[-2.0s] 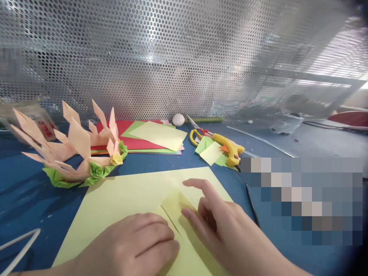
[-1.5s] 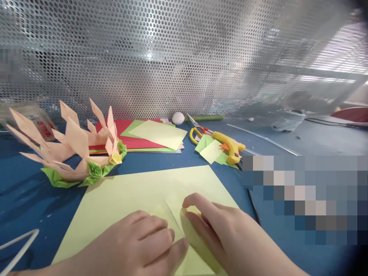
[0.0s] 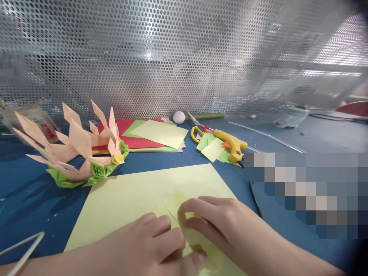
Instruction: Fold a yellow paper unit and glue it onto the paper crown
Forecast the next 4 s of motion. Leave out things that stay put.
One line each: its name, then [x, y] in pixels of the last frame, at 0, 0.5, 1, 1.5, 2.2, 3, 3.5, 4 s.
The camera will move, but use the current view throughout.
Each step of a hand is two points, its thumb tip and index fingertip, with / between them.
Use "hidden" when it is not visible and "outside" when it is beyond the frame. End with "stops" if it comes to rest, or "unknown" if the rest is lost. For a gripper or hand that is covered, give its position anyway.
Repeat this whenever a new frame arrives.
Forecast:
yellow origami paper square: [171, 234] [173, 233] [172, 233] [172, 236] [179, 251] [173, 223] [174, 221] [181, 222]
yellow paper strip: [193, 228] [194, 223] [194, 225] [193, 209] [213, 149] [206, 150] stops
left hand: [179, 264]/[201, 256] [184, 274]/[203, 253] [180, 269]/[211, 262] [182, 271]/[211, 262] [175, 259]/[187, 232] unknown
right hand: [190, 217]/[187, 229] [197, 220]/[197, 233] [204, 220]/[197, 230] [212, 218]/[198, 221] [213, 156]/[209, 148] outside/[186, 266] [190, 244]/[195, 268] [195, 225]/[197, 241]

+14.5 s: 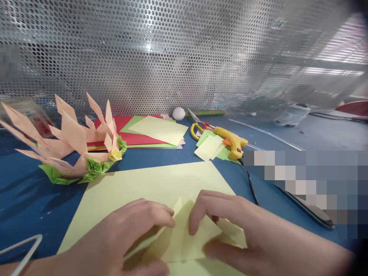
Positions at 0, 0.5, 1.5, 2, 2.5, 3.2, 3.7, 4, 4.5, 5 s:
yellow origami paper square: [183, 236] [181, 200] [180, 207] [180, 209] [177, 215] [177, 223] [177, 229] [178, 231] [178, 234] [179, 238]
right hand: [217, 249]/[192, 243] [198, 231]/[202, 216] [190, 211]/[198, 198] [199, 212]/[201, 186] [188, 229]/[194, 204] [189, 211]/[185, 217] [186, 226]/[177, 230] [185, 228]/[177, 231] [186, 230]/[176, 238] [187, 236]/[177, 242]

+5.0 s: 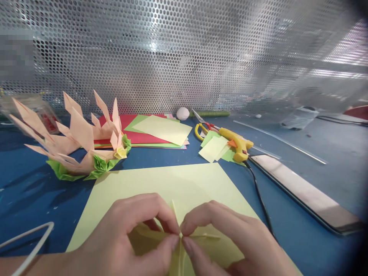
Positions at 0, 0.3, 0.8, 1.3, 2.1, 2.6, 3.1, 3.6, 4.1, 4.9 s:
yellow origami paper square: [180, 238] [181, 240] [179, 238] [175, 230] [170, 224] [172, 231] [168, 258] [183, 220] [178, 213] [169, 219]
left hand: [173, 235]/[172, 248] [171, 236]/[173, 249] [169, 239]/[176, 246] [183, 237]/[190, 231] [167, 225]/[171, 241] [159, 231]/[174, 246] [170, 256]/outside [176, 214]/[169, 254] [179, 213]/[170, 241] [186, 216]/[178, 238]
right hand: [194, 236]/[184, 242] [193, 234]/[185, 248] [175, 226]/[177, 226] [187, 227]/[188, 233] [182, 228]/[180, 233] [181, 232]/[185, 239] [182, 252]/[191, 266] [186, 210]/[193, 229] [182, 212]/[179, 241] [202, 223]/[174, 228]

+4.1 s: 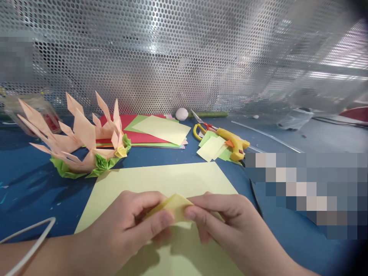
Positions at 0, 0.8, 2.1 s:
yellow origami paper square: [175, 209] [167, 213] [165, 221]
left hand: [177, 208]/[168, 234] [182, 210]/[175, 231] [182, 245]/[166, 248]
right hand: [179, 207]/[176, 234] [197, 216]/[171, 220] [179, 218]/[179, 226]

